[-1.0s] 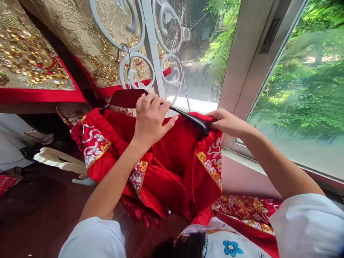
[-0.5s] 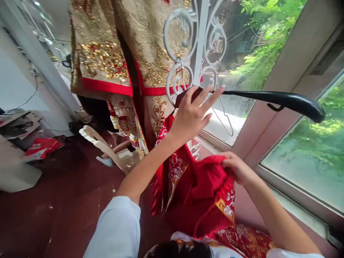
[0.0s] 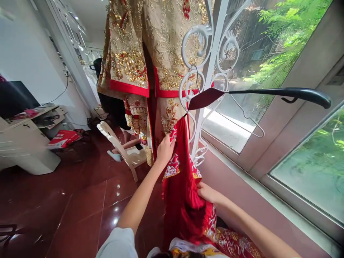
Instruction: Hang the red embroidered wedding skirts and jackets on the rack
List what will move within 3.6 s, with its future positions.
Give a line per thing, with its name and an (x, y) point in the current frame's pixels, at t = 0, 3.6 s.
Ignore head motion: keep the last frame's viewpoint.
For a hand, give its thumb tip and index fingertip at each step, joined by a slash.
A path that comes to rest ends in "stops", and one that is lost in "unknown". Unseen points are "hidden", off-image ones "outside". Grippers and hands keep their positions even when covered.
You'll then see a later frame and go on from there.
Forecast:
red embroidered pleated skirt: (185, 183) (175, 171)
dark red and black hanger: (205, 98) (189, 102)
left hand: (174, 139)/(171, 135) (158, 104)/(160, 113)

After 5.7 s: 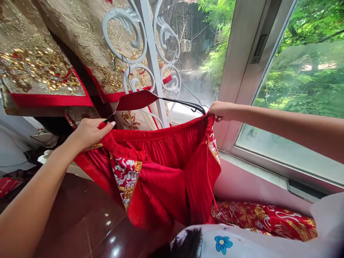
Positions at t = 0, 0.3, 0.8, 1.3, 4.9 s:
red embroidered pleated skirt: (164, 172) (162, 171) (164, 169) (168, 163) (156, 163)
left hand: (113, 124)/(103, 132) (117, 124)/(106, 132) (119, 125)/(109, 131) (112, 123)/(110, 129) (114, 127)/(108, 132)
right hand: (204, 114)/(210, 108) (213, 122)/(210, 115) (229, 88)/(229, 84) (187, 69)/(198, 73) unknown

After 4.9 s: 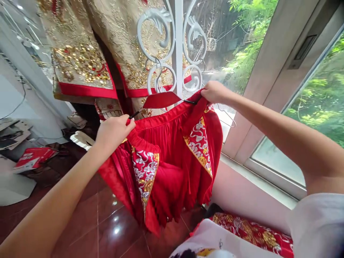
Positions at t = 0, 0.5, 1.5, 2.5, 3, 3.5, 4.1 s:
red embroidered pleated skirt: (164, 161) (172, 156) (161, 155) (174, 156) (170, 155) (166, 161) (158, 165)
dark red and black hanger: (161, 100) (164, 99) (164, 99) (167, 100) (169, 99) (168, 99) (165, 100)

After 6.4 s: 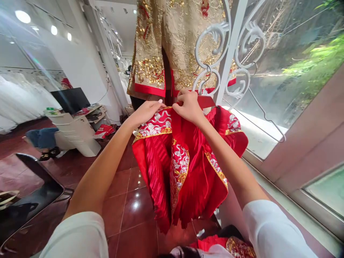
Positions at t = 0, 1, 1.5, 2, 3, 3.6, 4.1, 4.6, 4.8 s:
red embroidered pleated skirt: (188, 158) (196, 155) (192, 158) (188, 157) (192, 153) (190, 154) (192, 153) (189, 146) (189, 145)
right hand: (175, 103)/(177, 108) (250, 90)/(253, 106) (223, 114)/(224, 115) (237, 104)/(233, 109) (220, 118)/(216, 120) (233, 114)/(232, 120) (234, 107)/(233, 113) (212, 163)/(223, 153) (205, 170)/(205, 166)

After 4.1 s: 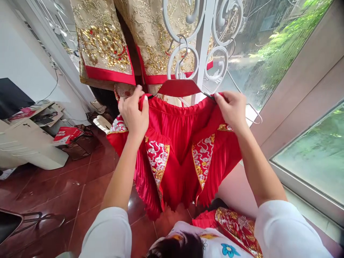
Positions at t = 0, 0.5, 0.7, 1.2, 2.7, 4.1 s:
red embroidered pleated skirt: (177, 150) (173, 141) (173, 140) (172, 137) (170, 135) (172, 134)
left hand: (147, 99)/(143, 93) (164, 157)/(153, 148) (161, 159)/(153, 149) (158, 168)/(153, 154) (179, 201)/(184, 203) (185, 183)/(186, 185)
right hand: (216, 93)/(215, 100) (198, 155)/(207, 142) (192, 162)/(192, 158) (179, 171)/(180, 173) (184, 180)/(187, 185) (185, 173)/(186, 178)

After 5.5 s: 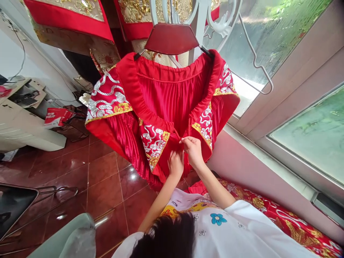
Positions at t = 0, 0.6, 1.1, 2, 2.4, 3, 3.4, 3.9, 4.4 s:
left hand: (181, 152)/(182, 154) (181, 152)/(184, 152) (179, 151)/(184, 150) (181, 146)/(180, 140) (178, 128)/(179, 125) (180, 141)/(180, 141) (182, 144)/(179, 143) (179, 147)/(180, 151) (179, 145)/(181, 140)
right hand: (183, 140)/(181, 144) (183, 131)/(181, 136) (180, 123)/(178, 129) (185, 125)/(183, 124) (179, 118)/(178, 120) (180, 128)/(181, 133) (180, 146)/(183, 148) (185, 142)/(188, 141) (181, 149)/(181, 147)

